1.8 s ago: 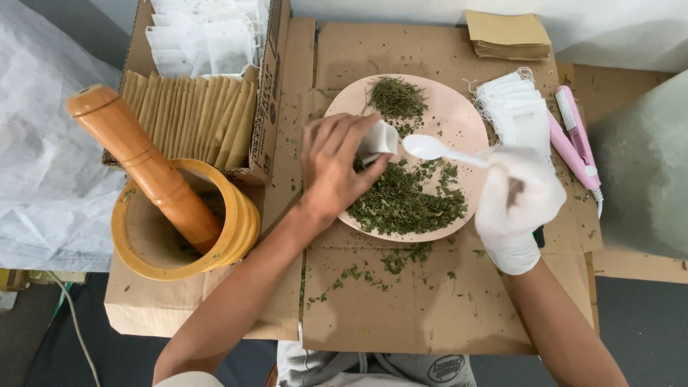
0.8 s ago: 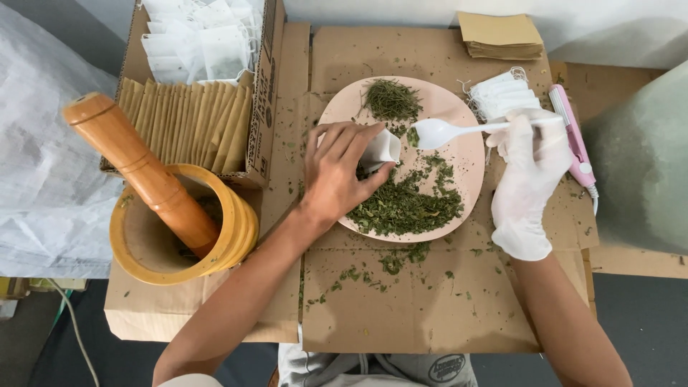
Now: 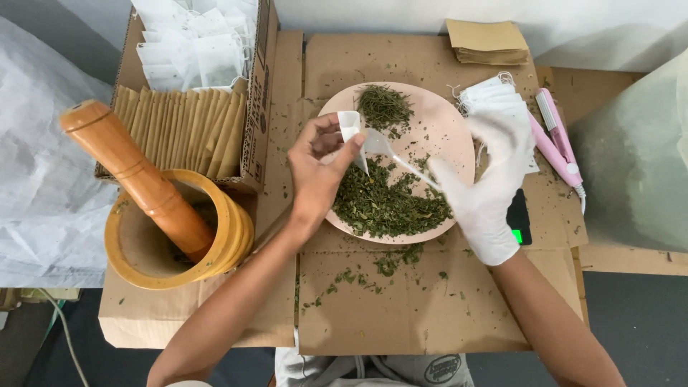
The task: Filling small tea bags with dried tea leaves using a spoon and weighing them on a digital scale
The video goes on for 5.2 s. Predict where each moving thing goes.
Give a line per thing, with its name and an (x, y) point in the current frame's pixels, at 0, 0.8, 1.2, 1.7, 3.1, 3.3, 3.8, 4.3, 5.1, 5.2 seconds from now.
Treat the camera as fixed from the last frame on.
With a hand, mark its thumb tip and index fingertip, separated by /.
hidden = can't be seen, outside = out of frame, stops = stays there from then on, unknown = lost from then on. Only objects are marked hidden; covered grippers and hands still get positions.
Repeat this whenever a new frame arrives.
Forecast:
small white tea bag: (351, 134) (398, 155) (403, 163) (403, 173) (436, 160) (474, 167) (535, 198) stops
left hand: (366, 143)/(347, 121) (410, 181)/(407, 165) (402, 175)/(407, 172) (399, 171)/(404, 175) (415, 169)/(416, 165) (443, 161)/(448, 164) (518, 178)/(508, 189) (512, 180)/(511, 175) (488, 168)/(485, 187) (483, 167)/(480, 187)
right hand: (432, 154)/(465, 120) (417, 172)/(419, 167) (417, 168)/(422, 161) (423, 164)/(426, 164) (461, 153)/(471, 129) (501, 165)/(511, 148) (564, 202)/(565, 191) (604, 200)/(603, 194) (606, 229)/(589, 236) (603, 232)/(588, 243)

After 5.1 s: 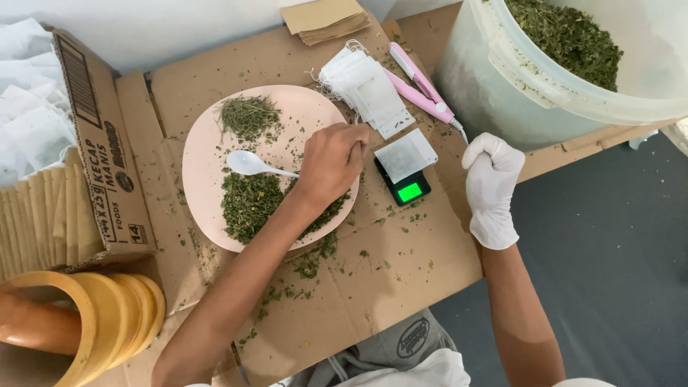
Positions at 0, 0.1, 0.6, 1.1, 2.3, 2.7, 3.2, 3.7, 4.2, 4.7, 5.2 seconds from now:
small white tea bag: (405, 155) (405, 155) (405, 155) (397, 152) (119, 139) (8, 118) outside (36, 129) (26, 129) (21, 153) (5, 158)
bunch of filled white tea bags: hidden hidden hidden hidden hidden hidden hidden hidden hidden (9, 114) outside
left hand: (354, 139)/(360, 158) (350, 140)/(353, 161) (349, 136)/(360, 155) (353, 146)/(364, 118) (101, 142)/(109, 145) outside outside (20, 124)/(17, 120) (44, 152)/(19, 140) (23, 179)/(20, 163) outside
right hand: (477, 153)/(463, 166) (477, 157)/(466, 172) (468, 142)/(455, 138) (420, 141)/(419, 140) (111, 129)/(116, 124) (42, 101)/(49, 101) (2, 91)/outside (35, 111)/(23, 94) (56, 136)/(36, 104) (18, 104)/(27, 100) outside

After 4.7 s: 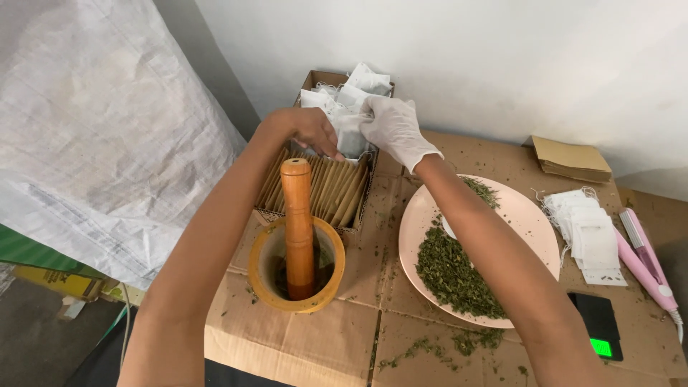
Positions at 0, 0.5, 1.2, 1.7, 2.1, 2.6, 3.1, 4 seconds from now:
bunch of filled white tea bags: (348, 121) (361, 106) (349, 128) (345, 124) (352, 131) (344, 131) (342, 133) (351, 142)
left hand: (342, 162)/(335, 149) (337, 140)/(341, 141) (347, 116)/(350, 115) (344, 135)/(319, 133) (336, 138)/(336, 131) (352, 147)/(320, 147) (337, 154)/(326, 153) (334, 122)/(334, 123)
right hand: (362, 120)/(365, 120) (376, 99)/(378, 89) (359, 115)/(362, 106) (362, 123)/(363, 118) (361, 131)/(363, 112) (355, 151)/(366, 132) (347, 150)/(360, 143) (386, 113)/(379, 119)

